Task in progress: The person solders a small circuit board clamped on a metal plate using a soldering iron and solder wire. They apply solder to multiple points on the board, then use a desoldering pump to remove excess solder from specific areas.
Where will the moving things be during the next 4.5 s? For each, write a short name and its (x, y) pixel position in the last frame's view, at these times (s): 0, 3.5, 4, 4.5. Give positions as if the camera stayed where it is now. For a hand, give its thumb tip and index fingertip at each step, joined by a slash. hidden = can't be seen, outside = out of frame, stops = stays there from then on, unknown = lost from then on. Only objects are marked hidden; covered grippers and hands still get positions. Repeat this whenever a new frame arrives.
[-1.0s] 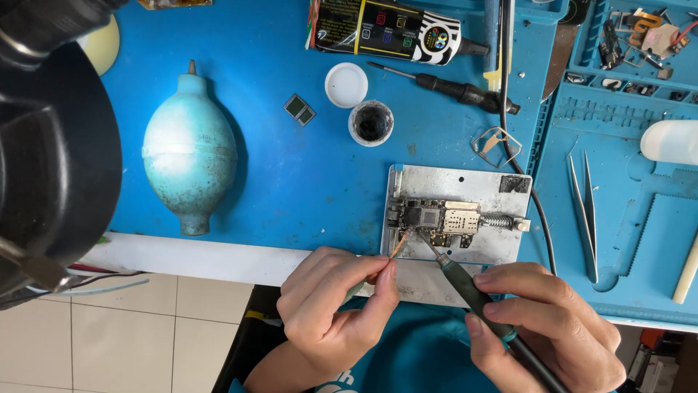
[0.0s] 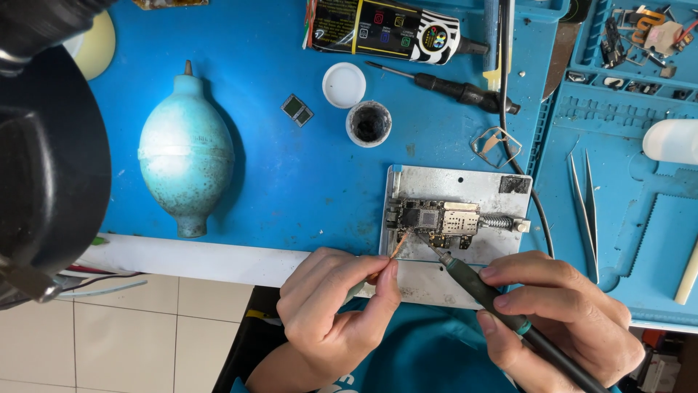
green and black soldering iron: (513, 318) hidden (602, 329) (529, 329)
copper desoldering wick: (393, 253) (366, 322) (401, 281) (416, 251)
left hand: (394, 259)/(389, 261) (365, 331)/(360, 329) (401, 283)/(398, 290) (414, 254)/(411, 261)

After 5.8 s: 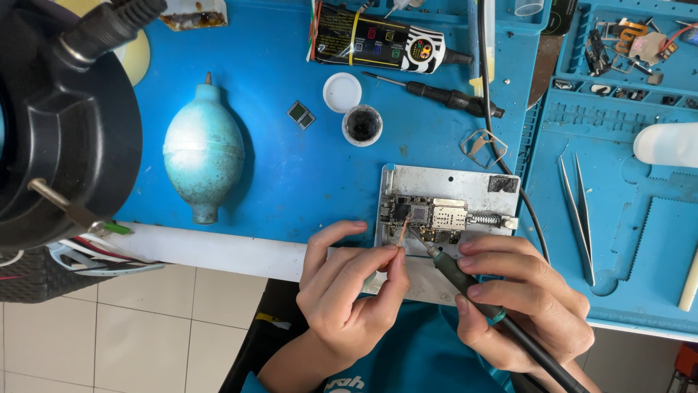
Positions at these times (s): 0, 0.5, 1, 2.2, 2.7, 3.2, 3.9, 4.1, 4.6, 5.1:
right hand: (457, 296)/(473, 292) (454, 297)/(465, 297) (447, 298)/(457, 306) (450, 294)/(458, 305) (450, 293)/(460, 304) (454, 299)/(463, 304) (452, 294)/(464, 300) (449, 294)/(460, 299) stops

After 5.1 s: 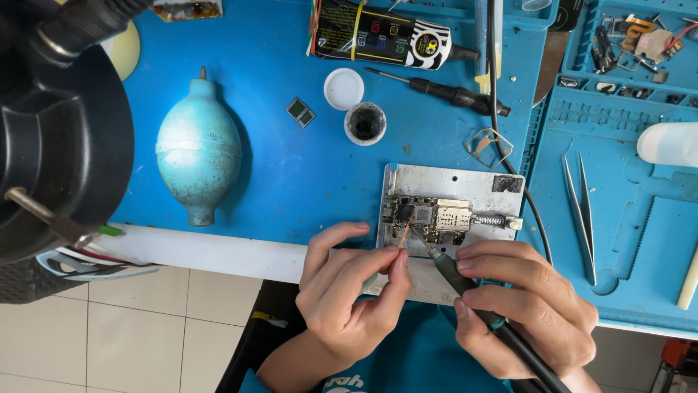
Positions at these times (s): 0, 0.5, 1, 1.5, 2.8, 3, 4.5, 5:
right hand: (455, 297)/(464, 298) (456, 296)/(465, 299) (454, 297)/(459, 302) (444, 297)/(449, 309) stops

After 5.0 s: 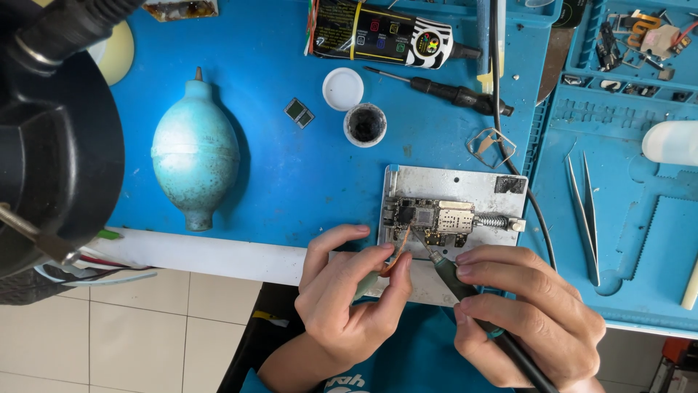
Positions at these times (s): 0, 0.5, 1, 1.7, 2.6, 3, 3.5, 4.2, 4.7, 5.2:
green and black soldering iron: (492, 327) (527, 334) (518, 333) (506, 333) (497, 327) (491, 333) stops
copper desoldering wick: (399, 250) (384, 255) (391, 258) (404, 244) (400, 245) stops
left hand: (406, 254)/(392, 250) (396, 264)/(380, 254) (394, 266)/(383, 264) (409, 255)/(398, 261) (403, 249)/(393, 258) (407, 252)/(396, 259) (407, 254)/(397, 258) (410, 253)/(395, 253) stops
right hand: (448, 305)/(454, 309) (494, 335)/(515, 327) (477, 321)/(495, 315) (467, 322)/(477, 313) (456, 314)/(465, 302) (446, 313)/(453, 312) (441, 316)/(448, 313) (442, 306)/(450, 314) (443, 308)/(449, 315) (443, 312)/(450, 315)

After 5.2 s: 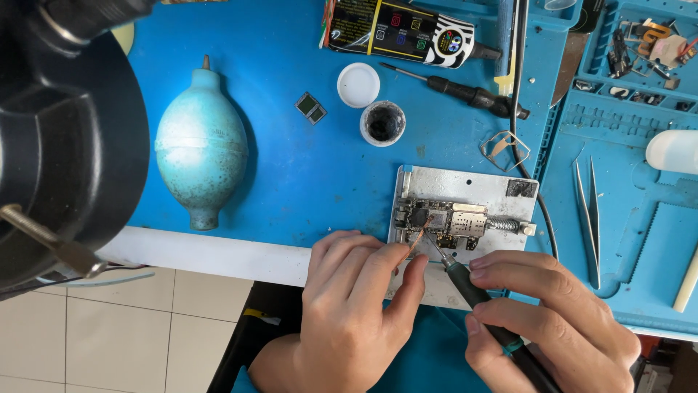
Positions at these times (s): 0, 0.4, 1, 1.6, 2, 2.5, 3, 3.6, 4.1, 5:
green and black soldering iron: (507, 340) (512, 339) (538, 343) (516, 335) (514, 333) (510, 333) (499, 336) (496, 341) stops
left hand: (425, 255)/(407, 253) (425, 256)/(407, 253) (418, 267)/(398, 266) (421, 254)/(404, 260) (421, 253)/(406, 260) (422, 253)/(408, 261) (425, 254)/(410, 260) (423, 259)/(409, 254) stops
right hand: (460, 315)/(466, 318) (467, 321)/(473, 317) (493, 322)/(503, 311) (471, 315)/(481, 308) (472, 316)/(481, 311) (467, 307)/(476, 310) (458, 312)/(465, 313) (460, 317)/(465, 315) (461, 318)/(466, 321) (462, 317)/(463, 320)

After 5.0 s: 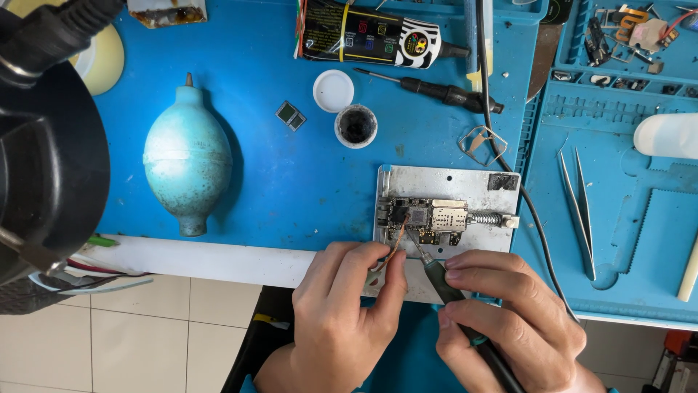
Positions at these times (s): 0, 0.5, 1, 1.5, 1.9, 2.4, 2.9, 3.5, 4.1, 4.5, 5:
green and black soldering iron: (474, 335) (474, 336) (474, 336) (475, 336) (474, 337) (473, 336) (501, 341) (500, 337) (488, 330) stops
right hand: (437, 312)/(439, 315) (437, 311)/(442, 316) (438, 306)/(442, 314) (438, 309)/(441, 314) (438, 307)/(442, 313) (437, 304)/(441, 314) (463, 327)/(485, 326) (460, 315)/(475, 314) (448, 308)/(460, 307) (446, 304)/(459, 303) (444, 299)/(450, 317)

